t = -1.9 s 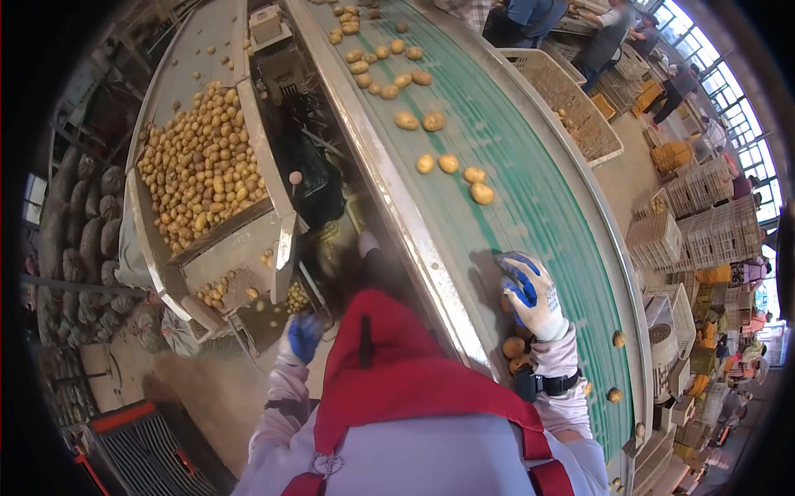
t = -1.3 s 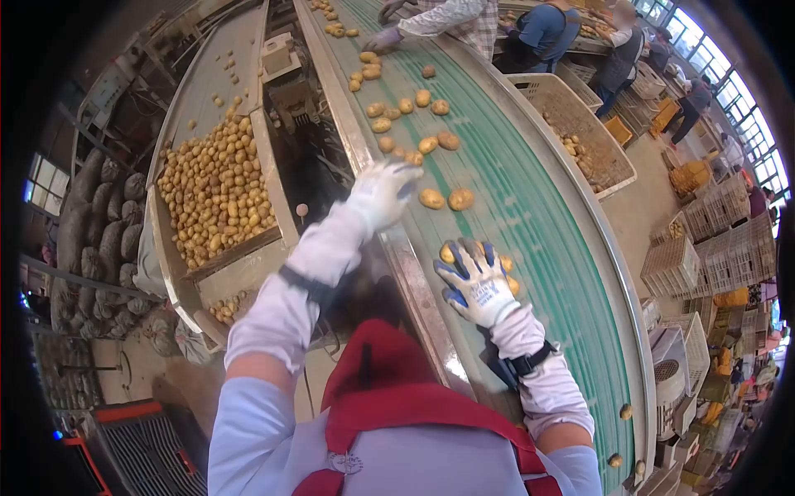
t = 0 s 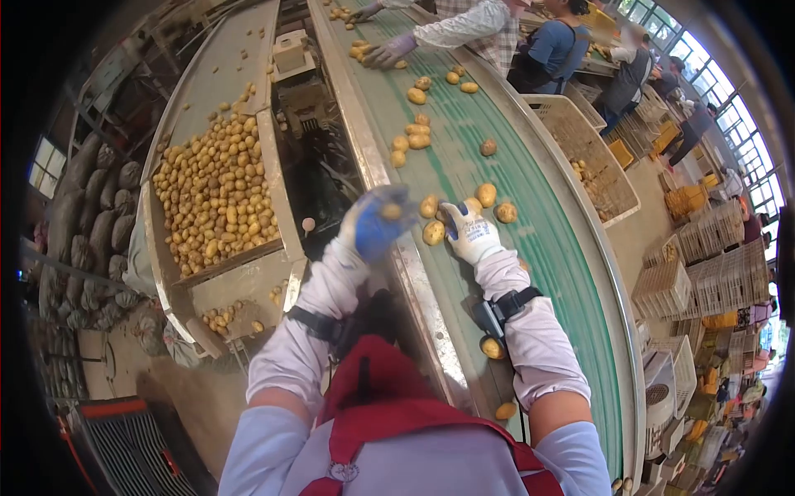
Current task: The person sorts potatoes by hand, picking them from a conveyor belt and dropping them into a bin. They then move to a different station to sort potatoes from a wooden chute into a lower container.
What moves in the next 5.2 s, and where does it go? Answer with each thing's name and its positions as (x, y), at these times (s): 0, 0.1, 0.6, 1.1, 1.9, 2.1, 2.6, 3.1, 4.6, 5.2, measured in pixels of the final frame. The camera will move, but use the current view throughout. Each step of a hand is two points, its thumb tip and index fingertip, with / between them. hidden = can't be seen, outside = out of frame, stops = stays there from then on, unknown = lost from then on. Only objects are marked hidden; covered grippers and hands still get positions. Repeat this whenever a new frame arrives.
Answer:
small yellow potato: (391, 212) (386, 194) hidden hidden hidden hidden (471, 355) (444, 344) hidden hidden
small yellow potato: hidden (450, 228) (476, 313) (477, 342) (510, 362) (508, 371) (500, 336) (459, 323) hidden hidden
left hand: (393, 202)/(402, 188) (384, 170)/(398, 169) (418, 191)/(416, 187) (473, 358)/(476, 346) (491, 373)/(504, 354) (492, 374)/(508, 358) (491, 334)/(508, 332) (452, 314)/(476, 310) (445, 255)/(446, 229) (444, 241)/(453, 218)
right hand: (449, 234)/(445, 207) (453, 242)/(452, 217) (482, 330)/(476, 299) (477, 371)/(479, 323) (509, 380)/(492, 349) (508, 392)/(499, 355) (550, 281)/(539, 249) (490, 258)/(483, 243) (472, 349)/(473, 316) (443, 353)/(422, 317)

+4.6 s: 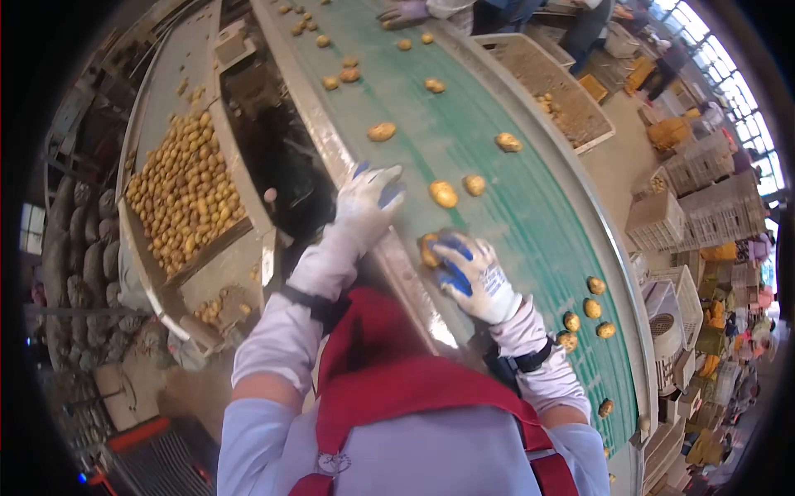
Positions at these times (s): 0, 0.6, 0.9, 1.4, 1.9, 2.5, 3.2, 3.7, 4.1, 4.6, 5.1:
chute gate board: (209, 253) (209, 253) (209, 253) (209, 253) (209, 253) (209, 253) (214, 264) (122, 302) (122, 302) (122, 302) hidden
lever with round knob: (270, 195) (270, 195) (270, 195) (270, 195) (270, 195) (270, 195) (313, 224) (300, 229) (290, 232) (275, 238) (275, 238)
left hand: (401, 194)/(398, 169) (398, 182)/(405, 159) (404, 170)/(409, 146) (243, 244)/(247, 217) (157, 311)/(145, 299) (153, 308)/(145, 295) (148, 313)/(140, 302) (148, 310)/(141, 299) (146, 305)/(137, 294) (160, 256)/(164, 252) (157, 273)/(154, 259)
right hand: (441, 285)/(435, 249) (412, 292)/(384, 258) (413, 281)/(385, 248) (395, 280)/(360, 247) (425, 258)/(413, 218) (248, 205)/(247, 181) (308, 226)/(308, 212) (172, 215)/(166, 198) (177, 225)/(176, 216) (318, 98)/(336, 66) (188, 274)/(173, 264)

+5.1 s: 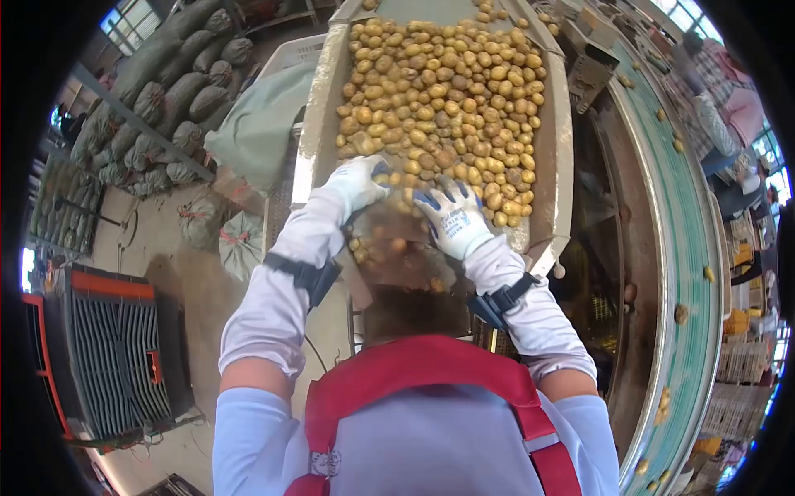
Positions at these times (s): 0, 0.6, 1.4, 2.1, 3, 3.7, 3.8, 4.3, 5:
handful of yellow potatoes: hidden (448, 206) (544, 236) hidden hidden hidden hidden hidden hidden
handful of small potatoes: hidden hidden hidden hidden (428, 190) (315, 224) (251, 223) hidden hidden
left hand: (384, 187)/(384, 166) (365, 162)/(378, 143) (479, 218)/(488, 160) (391, 207)/(401, 176) (420, 206)/(429, 175) (294, 207)/(317, 186) (231, 211)/(247, 190) (359, 192)/(368, 179) (375, 174)/(385, 152)
right hand: (430, 223)/(418, 196) (462, 213)/(443, 194) (565, 233)/(550, 218) (456, 235)/(469, 194) (486, 209)/(490, 195) (461, 196)/(465, 161) (461, 225)/(462, 189) (458, 193)/(466, 162) (502, 151)/(505, 126)

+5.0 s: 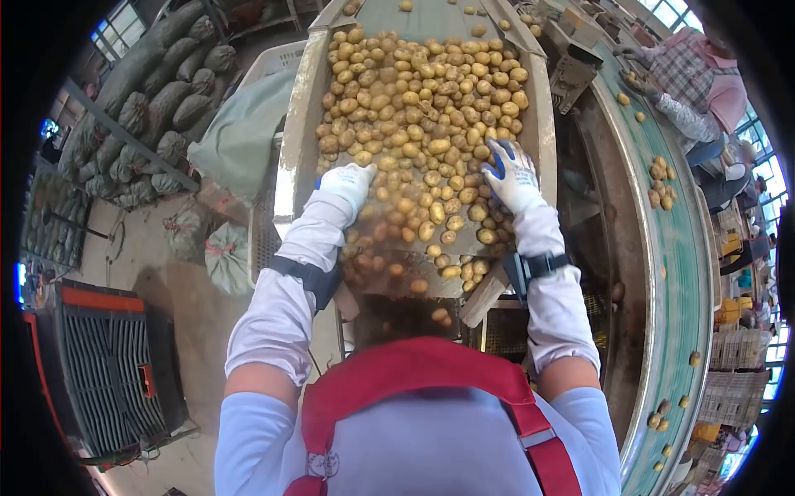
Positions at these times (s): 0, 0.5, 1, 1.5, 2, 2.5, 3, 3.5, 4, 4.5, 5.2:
left hand: (360, 192)/(369, 170) (389, 208)/(406, 197) (444, 207)/(448, 161) (431, 247)/(452, 210) (388, 237)/(389, 192) (390, 248)/(405, 213) (410, 223)/(411, 189) (413, 215)/(422, 182) (355, 244)/(353, 215) (352, 256)/(349, 229) (437, 167)/(439, 163)
right hand: (483, 166)/(485, 141) (469, 220)/(461, 193) (549, 228)/(529, 229) (514, 212)/(503, 193) (443, 234)/(443, 199) (436, 273)/(432, 236) (432, 219)/(431, 179) (457, 202)/(452, 177) (461, 109)/(463, 89) (311, 175)/(298, 136) (510, 221)/(507, 197)

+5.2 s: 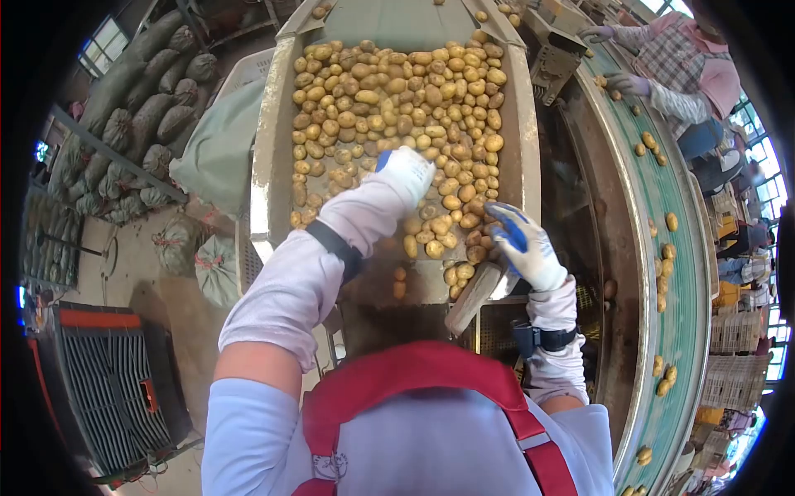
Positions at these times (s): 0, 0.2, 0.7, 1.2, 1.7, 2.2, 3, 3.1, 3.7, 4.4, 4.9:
left hand: (416, 179)/(418, 173) (403, 199)/(407, 193) (271, 204)/(284, 177) (338, 239)/(335, 195) (378, 209)/(373, 171) (367, 176)/(367, 138) (347, 185)/(350, 155) (343, 208)/(351, 178) (334, 224)/(337, 187) (374, 218)/(382, 185) (309, 196)/(314, 174)
right hand: (493, 237)/(490, 210) (504, 243)/(499, 215) (429, 256)/(417, 223) (629, 251)/(609, 219) (464, 198)/(470, 166) (446, 168)/(449, 138) (417, 157)/(420, 124) (421, 169)/(421, 141) (389, 261)/(373, 230) (430, 148)/(430, 124) (422, 138)/(424, 122)

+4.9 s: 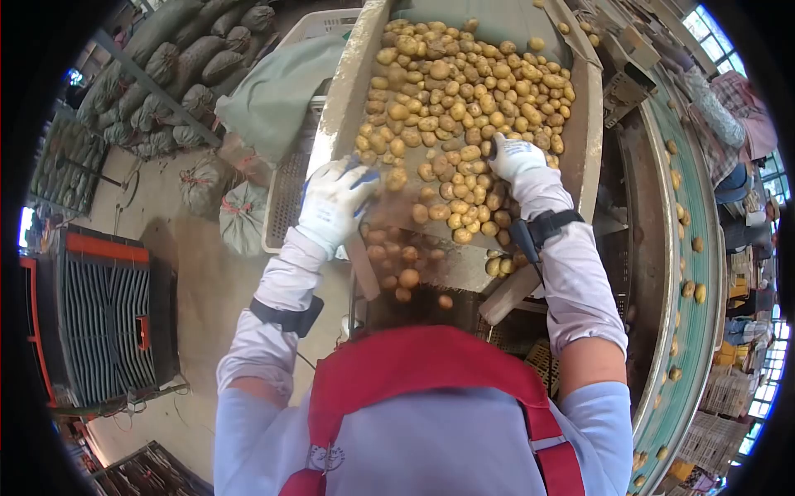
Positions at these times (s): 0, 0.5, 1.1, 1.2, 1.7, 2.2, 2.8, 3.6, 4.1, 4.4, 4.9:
pile of yellow potatoes: (462, 118) (462, 118) (462, 118) (462, 118) (462, 118) (462, 118) (462, 118) (462, 118) (462, 118) (462, 118) (437, 127)
round yellow potato: (488, 148) (546, 196) (701, 270) (703, 293) hidden hidden hidden hidden hidden hidden hidden
left hand: (365, 193)/(376, 173) (404, 165)/(417, 150) (496, 201)/(505, 195) (495, 201)/(505, 198) (441, 194)/(467, 182) (442, 163)/(452, 144) (450, 189)/(452, 151) (449, 150)/(445, 109) (433, 235)/(450, 203) (408, 167)/(416, 127) (370, 95)/(371, 66)
right hand: (491, 156)/(496, 138) (557, 202)/(548, 180) (704, 279)/(699, 250) (702, 294)/(701, 257) (499, 169)/(508, 149) (515, 113)/(521, 98) (482, 205)/(488, 167) (467, 235)/(469, 195) (482, 164)/(484, 132) (452, 221)/(441, 189) (418, 53)/(426, 36)

